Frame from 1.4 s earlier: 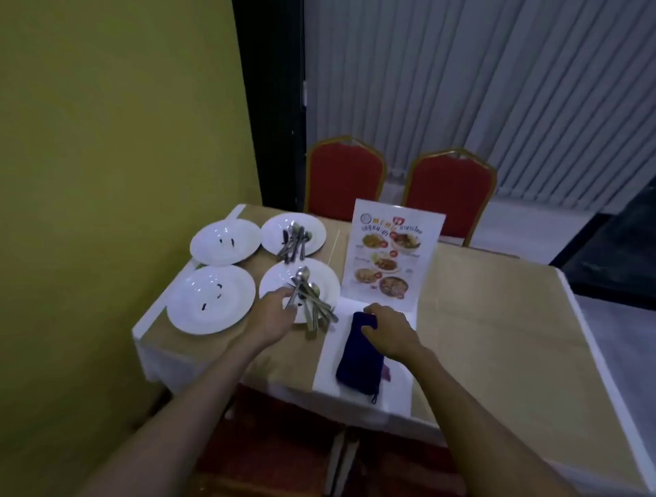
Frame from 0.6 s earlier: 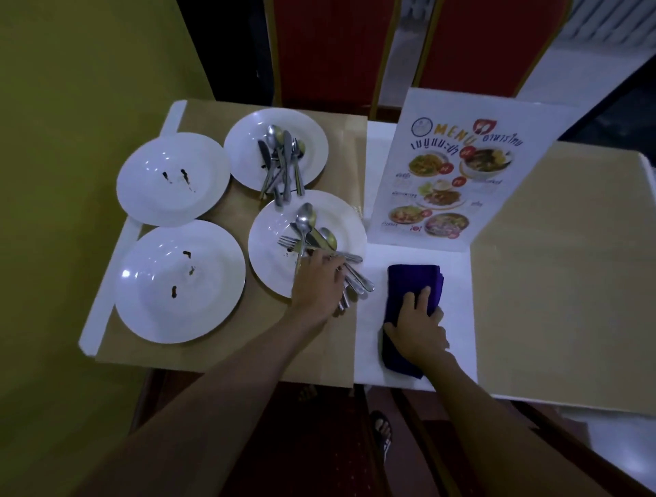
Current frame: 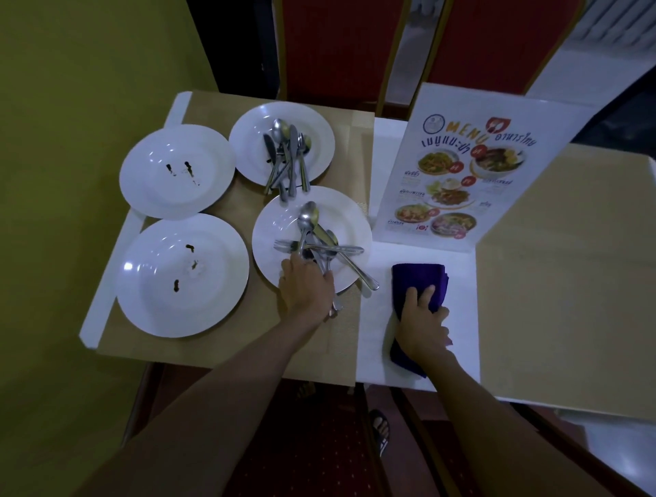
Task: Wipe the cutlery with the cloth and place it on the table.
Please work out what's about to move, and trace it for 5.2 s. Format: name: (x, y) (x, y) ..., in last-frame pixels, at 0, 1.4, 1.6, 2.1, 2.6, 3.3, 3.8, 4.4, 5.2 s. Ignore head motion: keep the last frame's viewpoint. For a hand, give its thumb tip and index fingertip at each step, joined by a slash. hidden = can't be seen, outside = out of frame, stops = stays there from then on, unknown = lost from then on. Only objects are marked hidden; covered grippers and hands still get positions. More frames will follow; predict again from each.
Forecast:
dark purple cloth: (418, 313) (587, 335) (527, 296) (533, 300) outside (610, 437) (626, 439) (617, 377) (618, 385)
silver table knife: (320, 266) outside outside outside outside outside outside (603, 345) (595, 353)
left hand: (327, 265)/(313, 269) (470, 354)/(487, 372) (501, 368)/(529, 404) (499, 362)/(531, 388) (554, 362)/(561, 388) (611, 224)/(613, 233) (630, 256)/(624, 263) (548, 337)/(533, 332) (544, 395)/(544, 328)
right hand: (409, 320)/(411, 297) (570, 327)/(592, 283) (550, 333)/(529, 288) (534, 334)/(528, 296) outside/(585, 319) (579, 370)/(569, 344) (598, 386)/(592, 364) (618, 338)/(618, 328) (618, 350)/(620, 339)

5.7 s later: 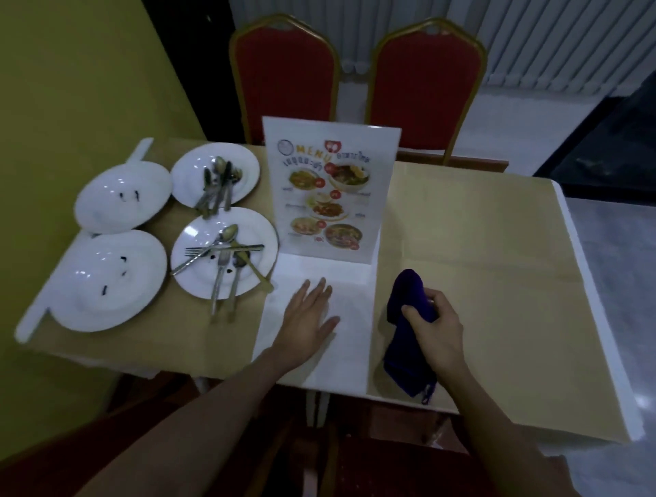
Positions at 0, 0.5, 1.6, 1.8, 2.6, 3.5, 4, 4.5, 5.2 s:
dark purple cloth: (408, 336) (286, 300) (267, 249) (253, 276) (260, 342) (333, 371) (451, 379) (460, 374) (425, 349)
silver fork: (218, 280) (218, 280) (215, 299) (217, 302) (197, 312) (282, 270) (396, 345) (406, 345) (394, 348)
left hand: (339, 313)/(329, 283) (212, 267)/(203, 259) (217, 305)/(235, 323) (218, 312)/(233, 318) (228, 303)/(249, 326) (310, 255)/(309, 258) (398, 339)/(394, 334) (397, 385)/(394, 339) (346, 333)/(344, 299)
right hand: (405, 308)/(414, 290) (290, 290)/(284, 263) (282, 270)/(260, 232) (262, 290)/(228, 239) (220, 300)/(223, 295) (299, 320)/(319, 306) (429, 334)/(444, 328) (444, 336)/(455, 327) (409, 319)/(416, 303)

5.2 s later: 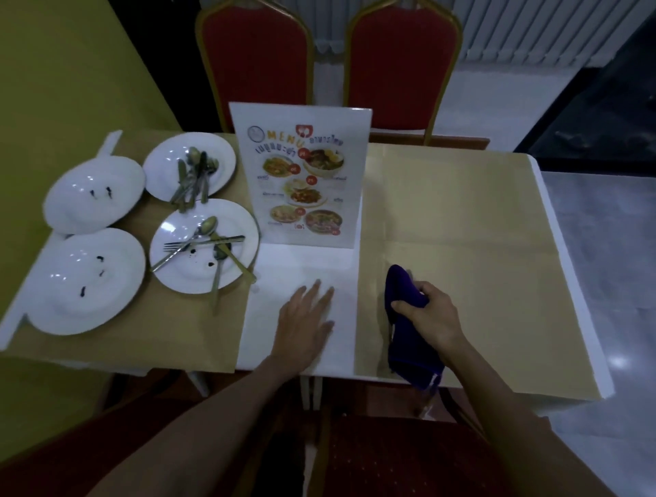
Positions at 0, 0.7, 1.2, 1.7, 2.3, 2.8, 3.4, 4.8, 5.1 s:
dark purple cloth: (410, 330) (294, 312) (219, 273) (275, 282) (238, 267) (296, 294) (276, 330) (439, 351) (442, 352)
silver spoon: (217, 272) (210, 271) (194, 303) (222, 301) (215, 305) (220, 282) (252, 262) (372, 321) (374, 322)
left hand: (333, 319)/(329, 286) (197, 275)/(196, 287) (179, 300)/(197, 313) (191, 303)/(218, 325) (201, 308)/(210, 328) (201, 308)/(213, 327) (230, 284)/(225, 265) (374, 319)/(375, 316) (379, 324)/(368, 315)
right hand: (393, 302)/(400, 286) (276, 283)/(285, 268) (232, 304)/(200, 261) (276, 277)/(260, 236) (257, 291)/(208, 251) (279, 260)/(264, 238) (234, 275)/(246, 272) (422, 309)/(434, 314) (425, 315)/(434, 314)

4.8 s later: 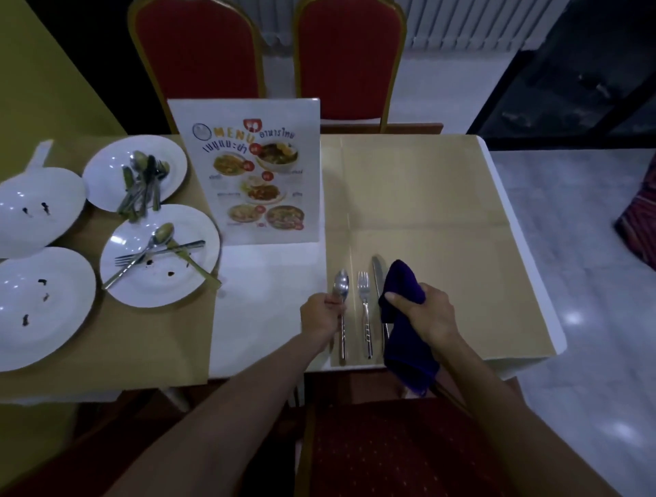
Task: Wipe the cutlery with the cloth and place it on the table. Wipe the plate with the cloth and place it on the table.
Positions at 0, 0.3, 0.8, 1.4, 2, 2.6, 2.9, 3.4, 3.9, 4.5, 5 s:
dark purple cloth: (406, 330) (410, 331) (406, 329) (390, 329) (190, 311) (103, 324) outside outside outside (122, 242) (20, 348)
white deep plate: (35, 307) (35, 307) (35, 307) (35, 307) (35, 307) (20, 320) outside outside (47, 306) (25, 306) (93, 286)
left hand: (343, 307)/(344, 304) (348, 312)/(337, 305) (354, 347)/(349, 310) (336, 341)/(334, 305) (63, 332)/(43, 322) outside outside outside outside outside outside/(36, 295)
right hand: (387, 292)/(398, 296) (390, 298)/(399, 295) (386, 297)/(395, 292) (372, 301)/(380, 293) (168, 297)/(167, 279) (67, 312)/(71, 285) outside outside outside (116, 257)/(78, 218) outside

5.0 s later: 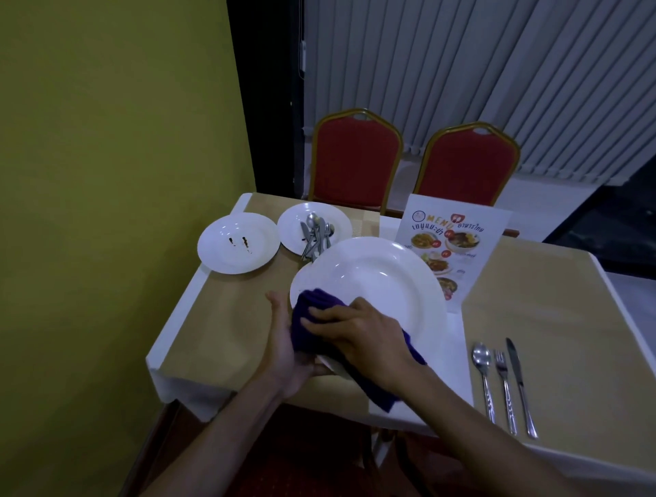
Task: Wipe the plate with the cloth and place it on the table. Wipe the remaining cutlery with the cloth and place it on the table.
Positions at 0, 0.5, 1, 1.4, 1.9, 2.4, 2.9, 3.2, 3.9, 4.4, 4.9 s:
dark purple cloth: (343, 338) (381, 285) (409, 292) (547, 340) outside outside (547, 352) (463, 335) (464, 353) (501, 375) (462, 344)
white deep plate: (373, 307) (358, 321) (399, 336) (461, 344) (565, 370) (582, 383) (591, 383) stops
white flat plate: (298, 284) (298, 284) (298, 284) (298, 284) (298, 284) (298, 284) (298, 284) (324, 299) (378, 344) (386, 340) (386, 340)
silver table knife: (358, 307) (358, 307) (358, 307) (358, 307) (358, 307) (358, 307) (358, 307) (358, 307) (404, 361) (418, 365) (443, 352)
left hand: (270, 293)/(334, 305) (279, 298)/(312, 302) (327, 290)/(351, 301) (412, 317)/(420, 319) (547, 369)/(534, 361) (560, 375)/(543, 377) (450, 322)/(444, 312) (327, 329)/(316, 335) (370, 379)/(361, 359) (426, 357)/(410, 365) (432, 363)/(448, 376)
right hand: (321, 336)/(301, 319) (367, 280)/(354, 258) (399, 301)/(395, 267) (548, 319)/(551, 295) outside outside (548, 337)/(545, 315) (462, 318)/(461, 298) (464, 334)/(464, 315) (495, 351)/(489, 332) (466, 371)/(447, 343)

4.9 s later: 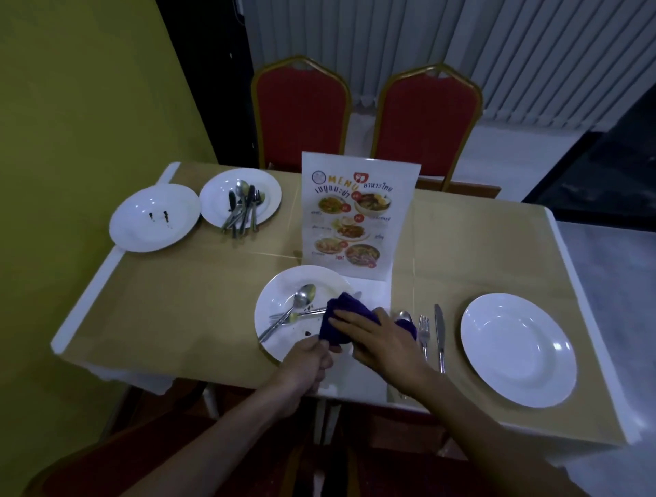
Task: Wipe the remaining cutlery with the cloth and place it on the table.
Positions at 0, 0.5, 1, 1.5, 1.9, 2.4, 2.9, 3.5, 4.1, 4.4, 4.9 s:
dark purple cloth: (354, 318) (411, 303) (400, 293) (419, 333) (438, 351) (490, 353) (515, 283) (485, 247) (482, 247) (487, 249) (448, 294)
silver table knife: (343, 325) (359, 306) (366, 319) (394, 278) (399, 268) (477, 234) (453, 253) (428, 256) (434, 234) (436, 228) (436, 228)
left hand: (322, 339)/(336, 353) (339, 334)/(346, 353) (355, 336)/(355, 356) (394, 310)/(399, 335) (397, 265)/(400, 265) (480, 204)/(483, 204) (463, 247)/(470, 246) (435, 255)/(433, 234) (445, 232)/(440, 213) (451, 234)/(450, 214) (289, 311)/(282, 300)
right hand: (357, 345)/(335, 318) (416, 292)/(401, 258) (404, 309)/(384, 278) (391, 295)/(385, 289) (399, 296)/(402, 308) (463, 306)/(466, 307) (499, 253)/(506, 260) (477, 222)/(482, 227) (473, 223)/(477, 225) (483, 229)/(485, 226) (443, 270)/(444, 263)

